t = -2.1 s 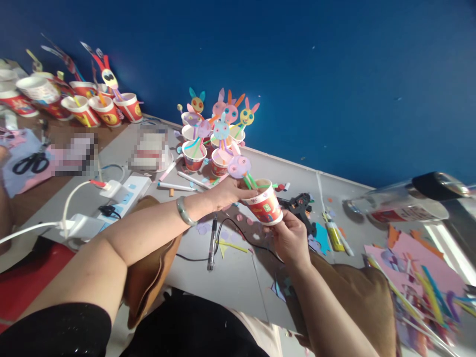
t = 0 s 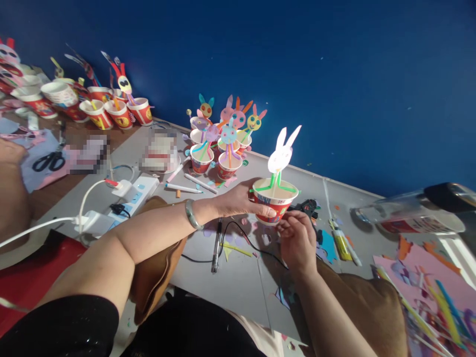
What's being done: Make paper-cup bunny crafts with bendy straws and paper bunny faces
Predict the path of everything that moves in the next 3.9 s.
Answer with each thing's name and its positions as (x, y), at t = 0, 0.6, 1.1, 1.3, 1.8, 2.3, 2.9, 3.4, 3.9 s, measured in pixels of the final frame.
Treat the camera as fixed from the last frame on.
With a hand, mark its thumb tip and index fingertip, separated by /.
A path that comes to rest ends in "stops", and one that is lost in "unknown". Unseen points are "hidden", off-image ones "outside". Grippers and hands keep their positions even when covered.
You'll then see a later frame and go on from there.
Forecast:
red paper cup with green straws and pink bunny face: (274, 199) (276, 209) (266, 210) (264, 211) (262, 214) (257, 213) (258, 229) (255, 233) (248, 209)
left hand: (281, 215)/(281, 192) (277, 229)/(281, 204) (279, 221)/(280, 194) (279, 222)/(278, 200) (279, 225)/(274, 204) (268, 214)/(271, 202) (270, 228)/(273, 217) (273, 223)/(270, 222) (262, 196)/(259, 195)
right hand: (288, 216)/(286, 214) (264, 227)/(281, 209) (260, 227)/(273, 210) (258, 228)/(270, 211) (256, 228)/(268, 213) (257, 230)/(268, 210) (277, 223)/(275, 223) (276, 220)/(275, 222) (314, 213)/(321, 210)

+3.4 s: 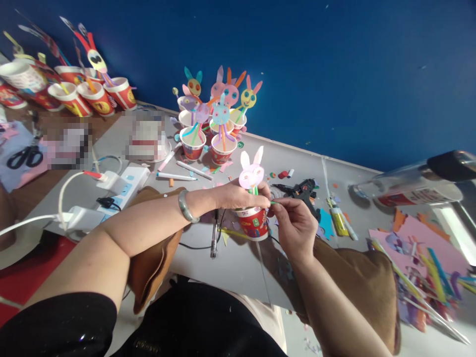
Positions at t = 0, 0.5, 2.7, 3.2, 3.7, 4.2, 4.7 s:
red paper cup with green straws and pink bunny face: (253, 217) (245, 193) (240, 187) (241, 189) (241, 189) (241, 189) hidden
black hot glue gun: (303, 191) (303, 191) (281, 214) (278, 213) (275, 213) stops
left hand: (271, 205)/(268, 205) (259, 178)/(256, 178) (253, 170)/(247, 170) stops
right hand: (274, 203)/(274, 204) (314, 192)/(321, 189) (279, 224)/(294, 236) unknown

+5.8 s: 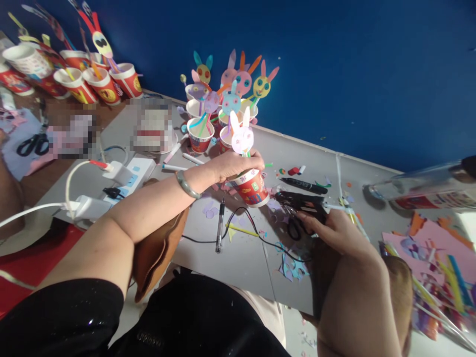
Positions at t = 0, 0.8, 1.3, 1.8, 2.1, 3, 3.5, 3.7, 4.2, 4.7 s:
red paper cup with green straws and pink bunny face: (250, 184) (251, 200) (251, 199) (253, 198) (254, 196) (254, 194) (254, 194) (255, 194) (258, 207) (258, 212)
black hot glue gun: (302, 204) (308, 196) (310, 194) (314, 191) (311, 190) (311, 188) (304, 191) (304, 190) (308, 187) (308, 187)
left hand: (267, 167)/(257, 166) (269, 184)/(265, 182) (268, 185)/(265, 183) (271, 181)/(266, 180) (271, 178)/(266, 177) (270, 174)/(267, 176) (270, 173)/(269, 176) (270, 174)/(271, 178) (278, 186)/(281, 190) (277, 192)/(278, 195)
right hand: (295, 213)/(312, 228) (300, 203)/(302, 223) (300, 202)/(300, 218) (305, 197)/(295, 203) (303, 195)/(292, 204) (309, 199)/(316, 192) (300, 200)/(310, 195) (301, 202)/(311, 194) (291, 199)/(296, 198) (294, 199)/(294, 201)

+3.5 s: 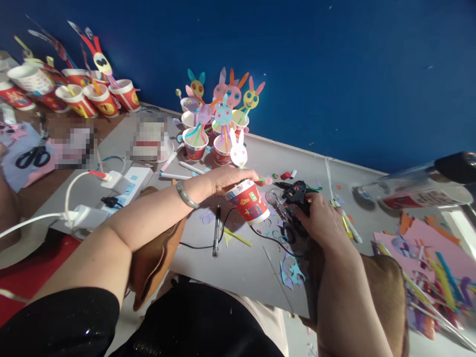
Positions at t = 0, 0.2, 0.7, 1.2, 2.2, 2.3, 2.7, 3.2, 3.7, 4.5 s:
red paper cup with green straws and pink bunny face: (248, 198) (248, 199) (251, 211) (251, 216) (249, 216) (248, 216) (245, 223) stops
small pink paper paw: hidden hidden hidden hidden (280, 206) (278, 207) (272, 212) stops
left hand: (261, 179)/(261, 181) (261, 179)/(263, 183) (269, 191)/(272, 194) (268, 196)/(269, 199) (267, 199)/(264, 200) (267, 201)/(265, 202) (266, 210)/(264, 212) stops
right hand: (292, 203)/(303, 198) (294, 206)/(303, 197) (283, 203)/(286, 201) (285, 202)/(285, 204) (284, 203)/(286, 208) (282, 207)/(286, 211) (275, 213)/(279, 218) (269, 214)/(274, 219) (271, 212)/(277, 212) (268, 211)/(268, 215)

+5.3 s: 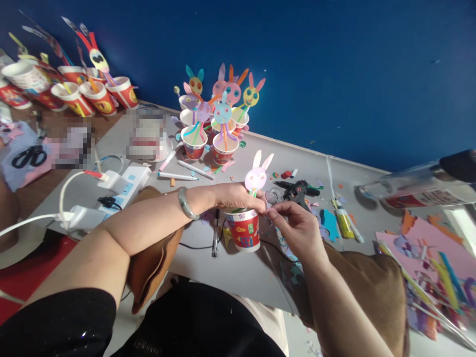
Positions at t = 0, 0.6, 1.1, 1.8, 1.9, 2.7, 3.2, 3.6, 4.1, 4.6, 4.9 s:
red paper cup with green straws and pink bunny face: (244, 224) (244, 224) (244, 225) (244, 225) (244, 225) (246, 214) (254, 209) (261, 205) (271, 204) (274, 204) (276, 206)
small pink paper paw: (269, 209) (269, 209) (269, 210) (268, 209) (268, 209) (271, 199) (278, 195) (289, 195) (303, 197) (309, 199) (315, 201)
left hand: (266, 213)/(262, 211) (267, 213)/(262, 210) (266, 212)/(263, 211) (266, 214)/(262, 212) (266, 214)/(262, 212) (267, 200)/(262, 200) (275, 193)/(268, 194) (274, 192)/(273, 184) (273, 198)/(268, 193) stops
right hand: (268, 209)/(269, 213) (268, 211)/(270, 215) (268, 212)/(270, 216) (270, 211)/(270, 214) (270, 210)/(269, 215) (247, 229)/(264, 190) (252, 221)/(274, 184) (259, 217)/(283, 184) (264, 217)/(295, 181) (269, 219)/(300, 179) (273, 220)/(305, 180)

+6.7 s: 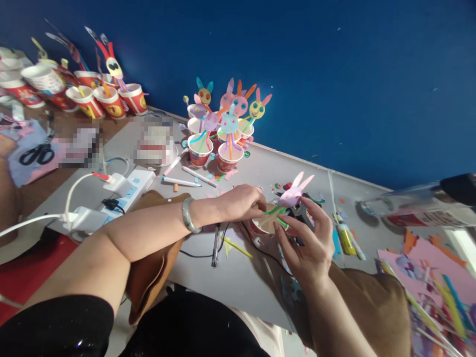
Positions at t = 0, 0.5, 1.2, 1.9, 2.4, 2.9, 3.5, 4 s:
left hand: (264, 213)/(263, 215) (266, 218)/(261, 216) (265, 220)/(267, 220) (267, 226)/(272, 214) (253, 210)/(258, 211) (257, 221)/(257, 217) (256, 220)/(256, 218) (253, 217)/(256, 218)
right hand: (278, 225)/(278, 215) (272, 224)/(266, 210) (274, 222)/(292, 205) (274, 219)/(269, 213) (276, 219)/(273, 212) (277, 219)/(272, 215) (274, 219)/(271, 212) (273, 218)/(270, 211)

